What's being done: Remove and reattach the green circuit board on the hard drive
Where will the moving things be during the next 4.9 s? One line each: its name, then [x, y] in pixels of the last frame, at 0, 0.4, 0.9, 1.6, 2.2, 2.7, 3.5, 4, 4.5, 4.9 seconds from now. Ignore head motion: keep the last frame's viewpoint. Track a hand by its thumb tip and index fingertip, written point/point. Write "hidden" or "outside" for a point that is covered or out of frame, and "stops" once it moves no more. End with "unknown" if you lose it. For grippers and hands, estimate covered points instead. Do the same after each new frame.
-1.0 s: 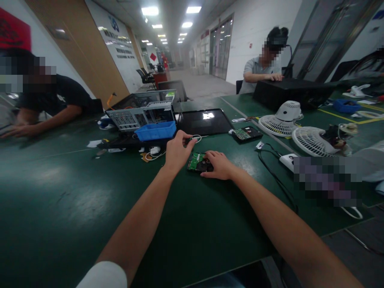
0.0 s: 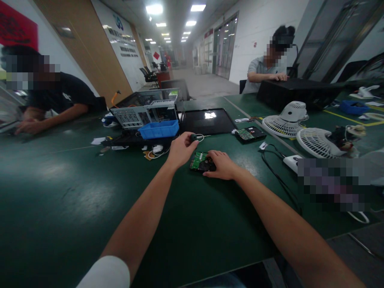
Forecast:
dark green-handled screwdriver: [192, 140] [172, 136] hidden hidden hidden [184, 155] [190, 153] [190, 153] [188, 151] [183, 140]
left hand: [198, 142]/[196, 137] [177, 141]/[177, 136] [168, 157]/[167, 155] [165, 163]/[163, 158] [164, 163]/[162, 159] [186, 157]/[184, 159] [194, 155]/[194, 155] [194, 156]/[194, 155] [196, 154]/[193, 152] [193, 136]/[191, 141]
right hand: [205, 174]/[206, 158] [205, 174]/[205, 156] [205, 174]/[204, 156] [205, 174]/[204, 154] [205, 175]/[206, 152] [211, 179]/[204, 153] [211, 179]/[204, 153] [215, 168]/[212, 146] [217, 150]/[220, 143] [206, 158]/[212, 145]

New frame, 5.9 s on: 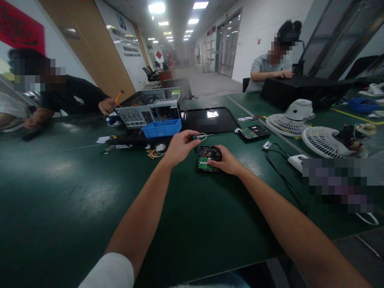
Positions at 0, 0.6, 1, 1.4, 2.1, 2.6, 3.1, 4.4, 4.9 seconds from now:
left hand: [200, 141]/[201, 134] [200, 142]/[201, 135] [201, 142]/[202, 135] [203, 144]/[204, 136] [200, 143]/[203, 137] [201, 139]/[205, 140] [200, 139]/[200, 141] [200, 138]/[203, 141] [200, 139]/[204, 142]

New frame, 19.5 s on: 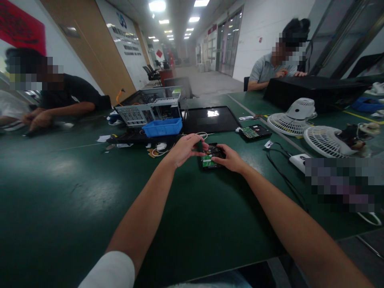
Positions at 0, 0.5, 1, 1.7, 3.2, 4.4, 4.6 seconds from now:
right hand: [213, 158]/[215, 145] [220, 153]/[217, 145] [222, 160]/[217, 147] [219, 160]/[214, 147] [216, 156]/[213, 147] stops

